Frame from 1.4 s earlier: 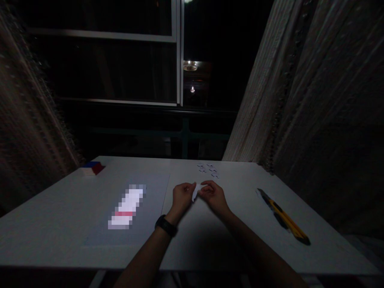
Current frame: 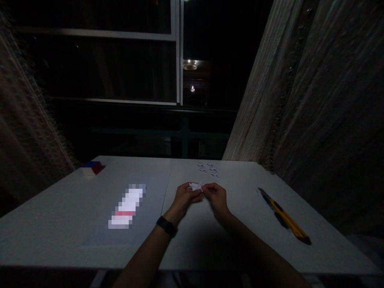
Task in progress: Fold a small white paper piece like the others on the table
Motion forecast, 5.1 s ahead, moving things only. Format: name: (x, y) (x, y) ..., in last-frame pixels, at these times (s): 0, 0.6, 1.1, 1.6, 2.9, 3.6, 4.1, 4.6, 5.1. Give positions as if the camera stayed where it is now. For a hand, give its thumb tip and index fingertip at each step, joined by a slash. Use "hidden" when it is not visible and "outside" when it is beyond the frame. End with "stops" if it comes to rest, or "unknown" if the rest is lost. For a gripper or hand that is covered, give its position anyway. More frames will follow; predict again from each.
small white folded paper: (196, 187) (196, 186) (197, 187) (197, 187) (192, 187) (194, 188) (191, 188) (195, 194) (200, 194)
right hand: (202, 187)/(204, 188) (203, 188)/(203, 188) (205, 190)/(202, 192) (205, 190)/(202, 192) (200, 189)/(201, 196) (200, 190)/(200, 198) (201, 190)/(200, 196) (199, 192)/(202, 198) (198, 198)/(203, 199)

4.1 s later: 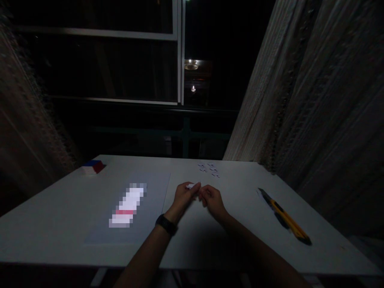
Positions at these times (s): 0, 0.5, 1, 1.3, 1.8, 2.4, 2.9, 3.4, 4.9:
small white folded paper: (191, 187) (196, 193) (200, 192) (202, 193) (200, 193) (202, 191) (200, 191) (201, 192) (201, 186)
left hand: (200, 185)/(199, 190) (199, 185)/(198, 191) (201, 189)/(200, 193) (202, 189)/(202, 192) (204, 192)/(204, 191) (200, 186)/(200, 193) (199, 185)/(195, 196) (199, 185)/(200, 194) (201, 188)/(201, 183)
right hand: (201, 189)/(201, 195) (200, 191)/(202, 197) (198, 197)/(204, 198) (199, 196)/(206, 197) (200, 197)/(201, 198) (199, 192)/(201, 195) (202, 186)/(199, 194) (203, 186)/(200, 196) (204, 188)/(203, 184)

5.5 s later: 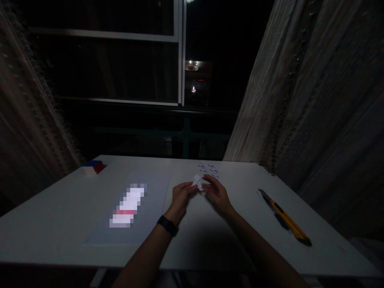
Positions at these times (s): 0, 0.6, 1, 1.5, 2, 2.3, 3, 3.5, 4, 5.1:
small white folded paper: (199, 182) (198, 190) (194, 193) (195, 193) (193, 198) (196, 201) (199, 194) (204, 192) stops
left hand: (198, 187)/(195, 183) (195, 182)/(196, 183) (195, 184)/(194, 185) (197, 186)/(193, 186) (197, 187)/(195, 192) (199, 190)/(195, 196) (200, 188)/(199, 191) (203, 188)/(201, 194) (206, 194)/(205, 194) (207, 196)/(205, 193)
right hand: (204, 191)/(205, 176) (198, 198)/(197, 185) (197, 199)/(191, 194) (200, 198)/(193, 194) (197, 200)/(193, 196) (197, 203)/(193, 199) (199, 199)/(199, 198) (201, 197)/(208, 188) (201, 200)/(204, 190) (197, 205)/(201, 189)

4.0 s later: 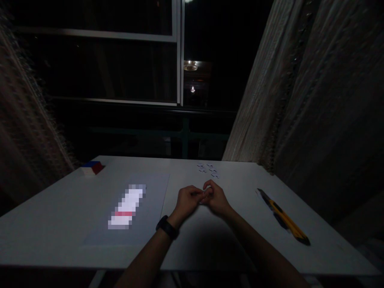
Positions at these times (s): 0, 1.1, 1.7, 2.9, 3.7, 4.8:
small white folded paper: (206, 190) (203, 191) (200, 201) (203, 197) (202, 194) (197, 191)
left hand: (206, 194)/(205, 195) (207, 196)/(205, 193) (204, 194)/(202, 187) (203, 189)/(201, 199) (202, 188)/(201, 193) unknown
right hand: (201, 201)/(204, 190) (197, 205)/(201, 190) (197, 200)/(202, 208) (204, 194)/(206, 199) (203, 188)/(199, 197) (202, 195)/(200, 185)

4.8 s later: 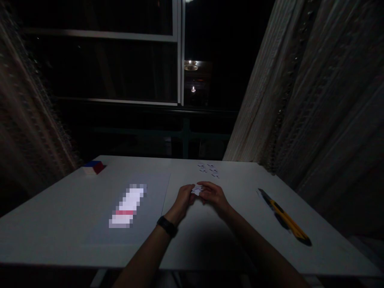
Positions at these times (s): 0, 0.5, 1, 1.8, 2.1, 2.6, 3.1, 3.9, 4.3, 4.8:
small white folded paper: (197, 190) (199, 187) (202, 189) (201, 194) (202, 193) (203, 193) (204, 193) (201, 190) (205, 190) (206, 188)
right hand: (202, 195)/(199, 184) (204, 189)/(202, 185) (206, 190)/(204, 186) (204, 195)/(204, 189) (204, 194)/(204, 189) (206, 193)/(205, 187) (205, 193)/(205, 188) (203, 194)/(204, 190) (207, 193)/(206, 190) (208, 192)/(209, 191)

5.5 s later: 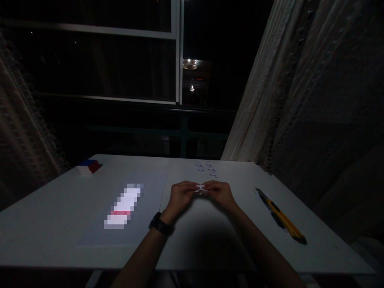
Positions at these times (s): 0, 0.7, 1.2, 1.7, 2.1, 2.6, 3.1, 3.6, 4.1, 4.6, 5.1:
left hand: (198, 190)/(201, 190) (196, 189)/(198, 189) (194, 187)/(197, 188) (197, 188)/(199, 186) (194, 187)/(198, 187) (195, 187)/(197, 182) (197, 186)/(197, 185) (197, 186)/(199, 183) (197, 186)/(200, 184) (202, 190)/(200, 180) (204, 188)/(205, 184)
right hand: (203, 193)/(203, 191) (201, 190)/(201, 189) (200, 188)/(200, 189) (201, 188)/(201, 187) (200, 188)/(201, 188) (200, 188)/(205, 179) (200, 188)/(202, 184) (202, 186)/(203, 184) (201, 187)/(202, 184) (203, 185)/(206, 186) (204, 185)/(210, 180)

